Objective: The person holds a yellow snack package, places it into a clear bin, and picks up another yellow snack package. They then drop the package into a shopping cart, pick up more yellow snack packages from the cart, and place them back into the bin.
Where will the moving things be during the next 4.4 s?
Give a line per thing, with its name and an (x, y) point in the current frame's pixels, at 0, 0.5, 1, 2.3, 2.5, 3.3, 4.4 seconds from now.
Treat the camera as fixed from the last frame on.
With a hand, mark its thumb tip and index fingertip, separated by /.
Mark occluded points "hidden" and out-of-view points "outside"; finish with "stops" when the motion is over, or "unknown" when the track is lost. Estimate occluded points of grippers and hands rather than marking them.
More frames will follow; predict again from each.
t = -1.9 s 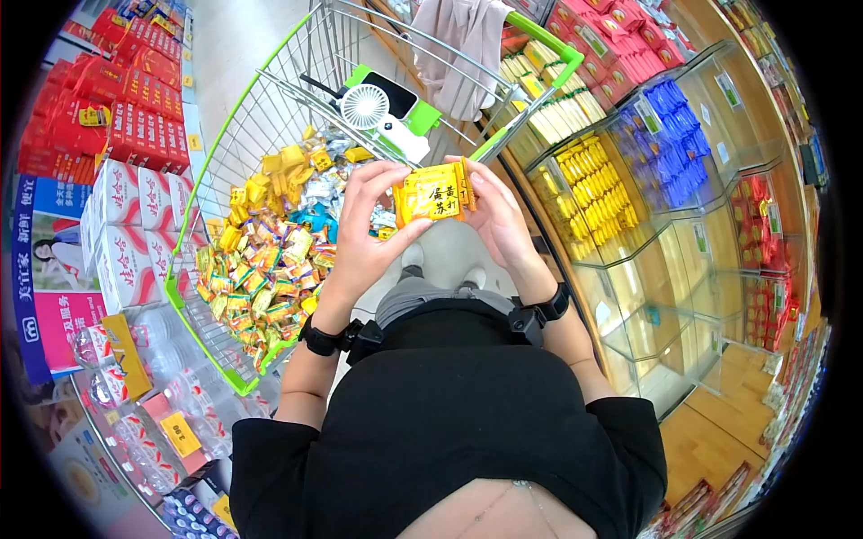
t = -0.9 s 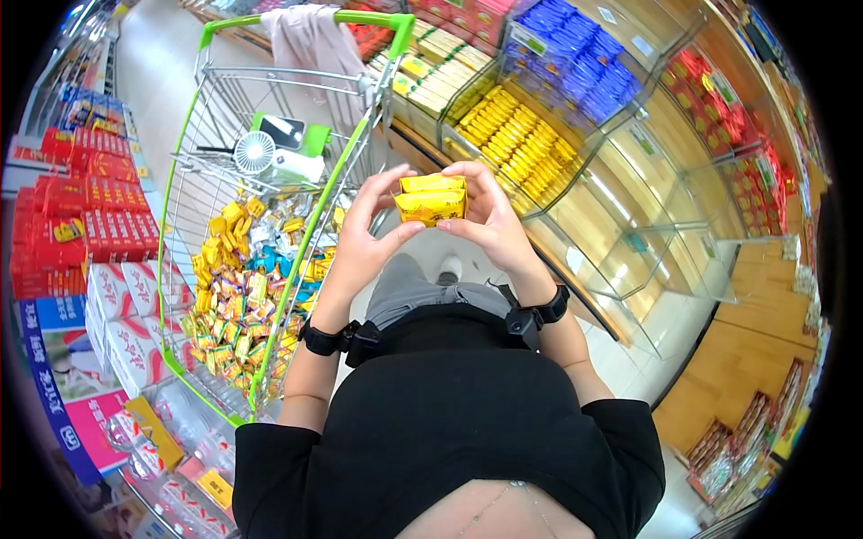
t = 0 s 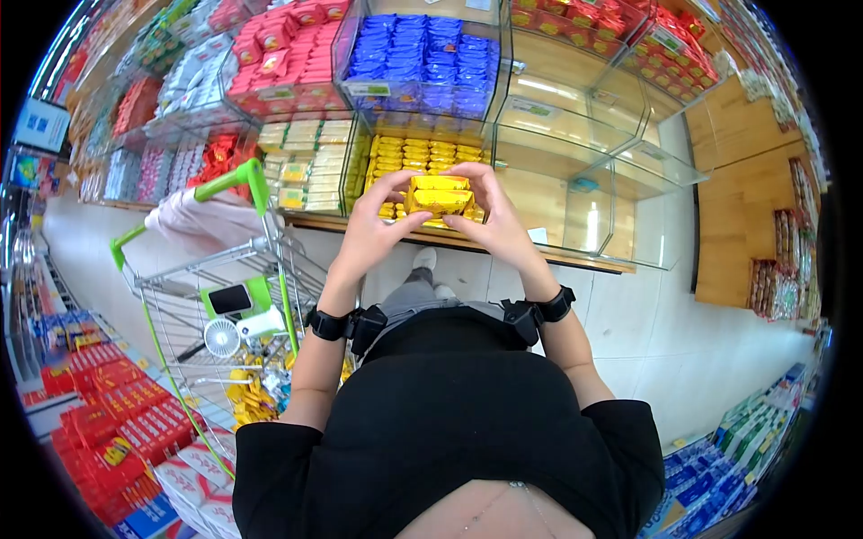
stacked pair of yellow snack packages: (440, 194) (450, 134) (460, 136) (469, 151) (471, 153) (472, 154) (469, 161)
left hand: (424, 212)/(417, 173) (439, 143)/(436, 114) (456, 143)/(457, 120) (443, 170)/(443, 161) (445, 170)/(445, 161) (444, 171)/(445, 165) (438, 167)/(439, 162)
right hand: (448, 215)/(457, 170) (470, 143)/(477, 105) (466, 139)/(467, 119) (464, 162)/(461, 149) (465, 166)/(462, 151) (467, 166)/(468, 163) (466, 194)/(469, 195)

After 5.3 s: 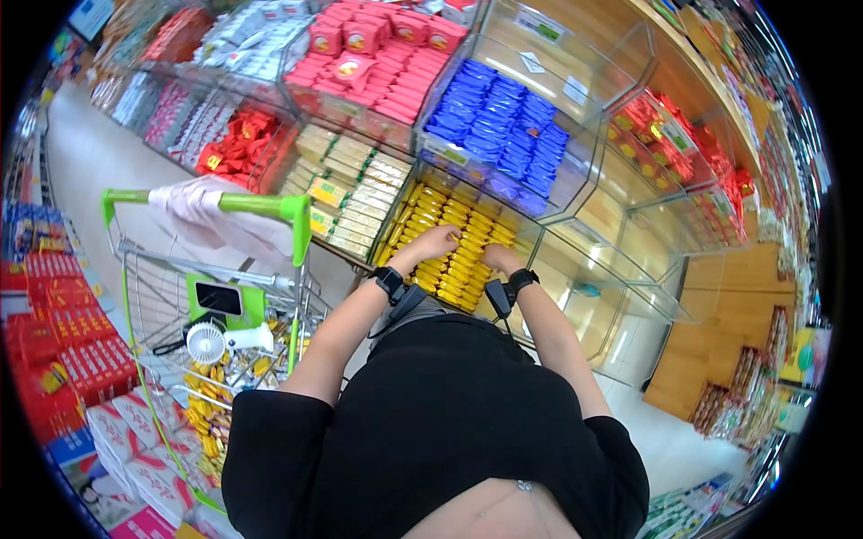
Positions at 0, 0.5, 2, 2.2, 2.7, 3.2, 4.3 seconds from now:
left hand: (456, 241)/(457, 234) (420, 255)/(426, 248) (355, 414)/(358, 404) (344, 428)/(344, 420) (271, 462)/(293, 458) (230, 465)/(238, 458) (215, 449)/(211, 442)
right hand: (485, 256)/(487, 257) (482, 276)/(479, 273) (385, 412)/(375, 411) (362, 434)/(356, 432) (318, 470)/(323, 461) (280, 482)/(284, 476) (238, 473)/(238, 470)

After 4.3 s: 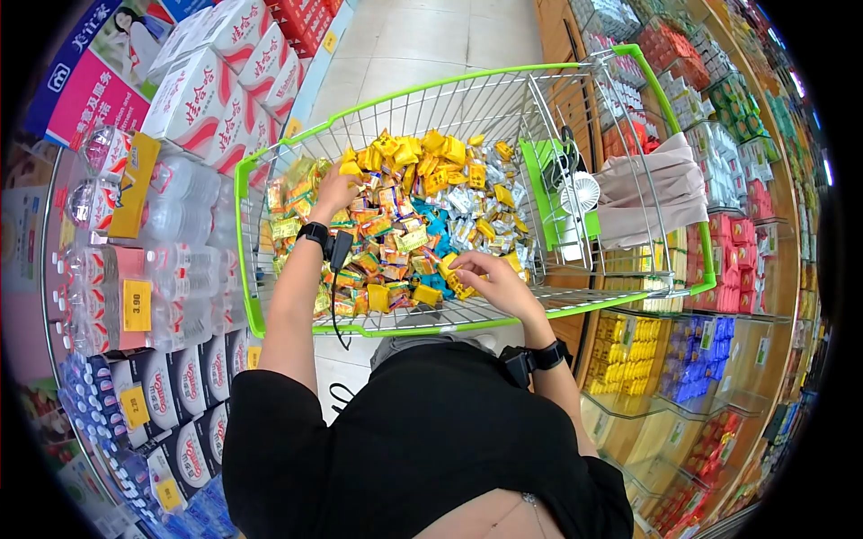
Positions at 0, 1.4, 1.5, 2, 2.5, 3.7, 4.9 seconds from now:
yellow snack package with black lettering: (349, 170) (425, 215) (448, 245) (499, 271) (501, 268) (486, 261) (511, 238)
left hand: (354, 187)/(360, 178) (415, 222)/(425, 213) (433, 248)/(442, 239) (486, 281)/(492, 263) (485, 265)/(481, 233) (433, 257)/(436, 245) (398, 143)/(391, 137)
right hand: (461, 271)/(457, 265) (491, 281)/(487, 265) (492, 282)/(493, 258) (509, 283)/(517, 250) (505, 285)/(516, 250) (486, 265)/(491, 243) (510, 242)/(518, 224)

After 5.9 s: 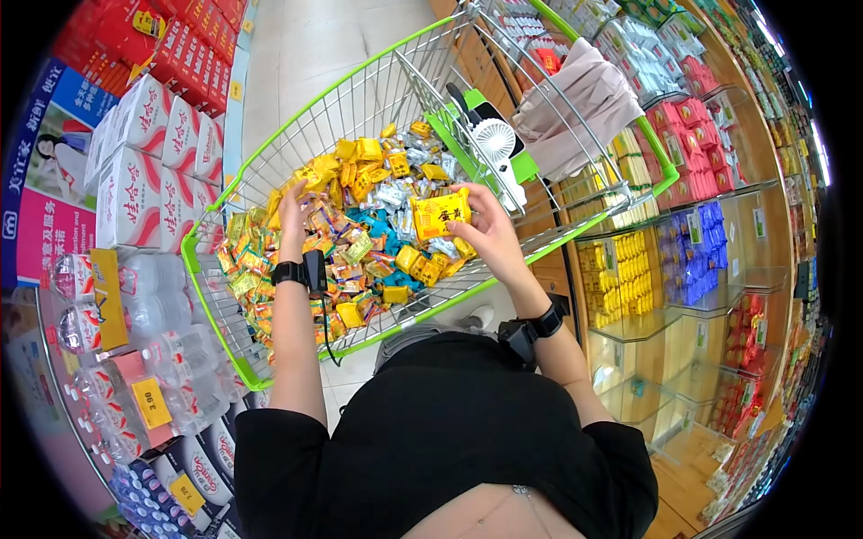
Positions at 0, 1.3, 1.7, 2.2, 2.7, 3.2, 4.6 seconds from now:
yellow snack package with black lettering: (441, 214) (503, 257) (523, 274) (564, 286) (616, 306) (648, 332) (679, 314)
yellow snack package with black lettering: (309, 179) (526, 243) (543, 259) (584, 279) (636, 301) (666, 330) (690, 313)
left hand: (293, 183)/(306, 177) (488, 259)/(483, 257) (521, 270)/(516, 272) (569, 287)/(568, 281) (617, 316)/(638, 292) (651, 335)/(664, 307) (680, 314)/(688, 305)
right hand: (452, 222)/(454, 187) (540, 246)/(526, 228) (552, 268)/(547, 242) (579, 295)/(588, 256) (630, 316)/(640, 286) (660, 347)/(673, 328) (688, 323)/(700, 318)

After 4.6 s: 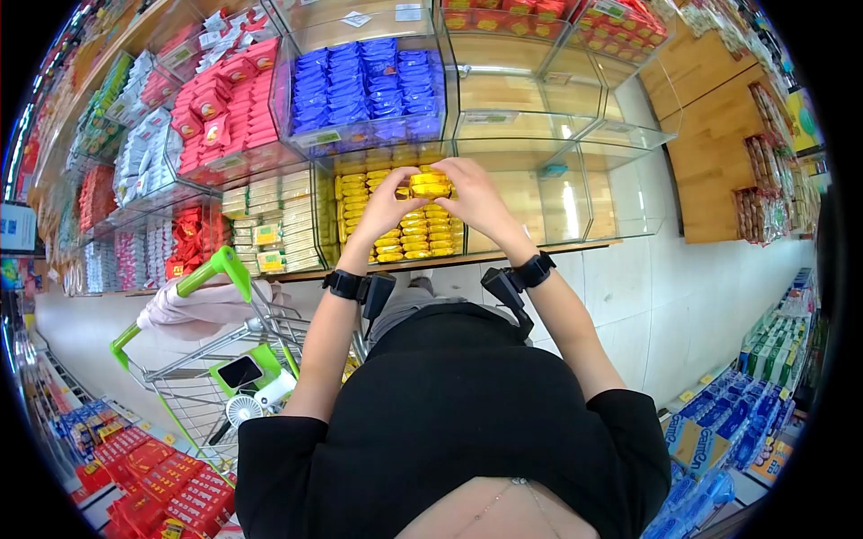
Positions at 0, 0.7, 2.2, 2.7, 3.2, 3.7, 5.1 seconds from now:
left hand: (427, 197)/(420, 172) (426, 196)/(421, 174) (401, 185)/(402, 178) (397, 182)/(398, 180) (393, 181)/(398, 180) (394, 180)/(398, 180) (442, 224)/(447, 213)
right hand: (441, 191)/(439, 163) (429, 190)/(430, 170) (433, 200)/(430, 188) (433, 198)/(433, 194) (431, 208)/(435, 208) (436, 218)/(440, 216) (436, 208)/(438, 207)

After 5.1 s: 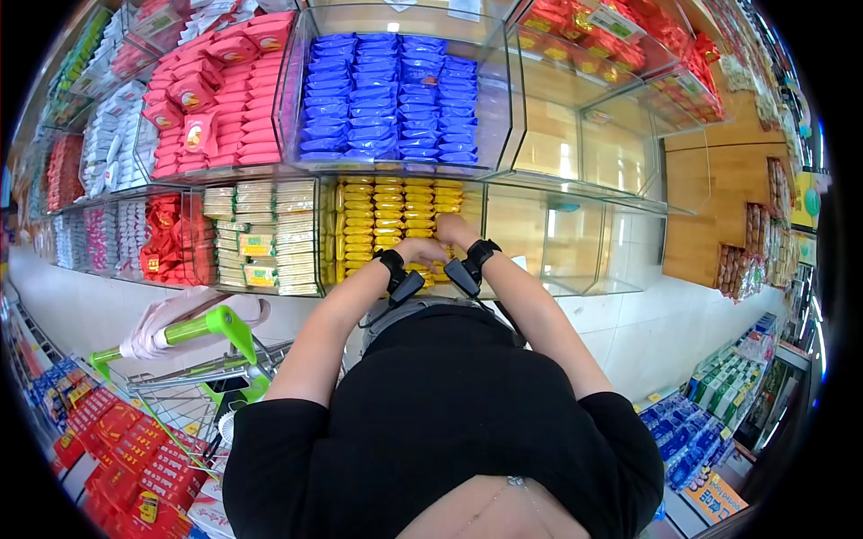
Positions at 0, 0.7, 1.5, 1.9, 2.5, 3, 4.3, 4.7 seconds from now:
left hand: (451, 261)/(455, 243) (453, 255)/(456, 256) (441, 241)/(438, 245) (404, 247)/(409, 238) (406, 279)/(412, 270) (389, 342)/(397, 340) (349, 483)/(341, 478) (318, 494)/(309, 490)
right hand: (445, 237)/(446, 235) (444, 239)/(445, 236) (441, 229)/(443, 227) (453, 247)/(433, 246) (449, 293)/(434, 290) (419, 356)/(423, 351) (344, 469)/(336, 470) (327, 485)/(318, 488)

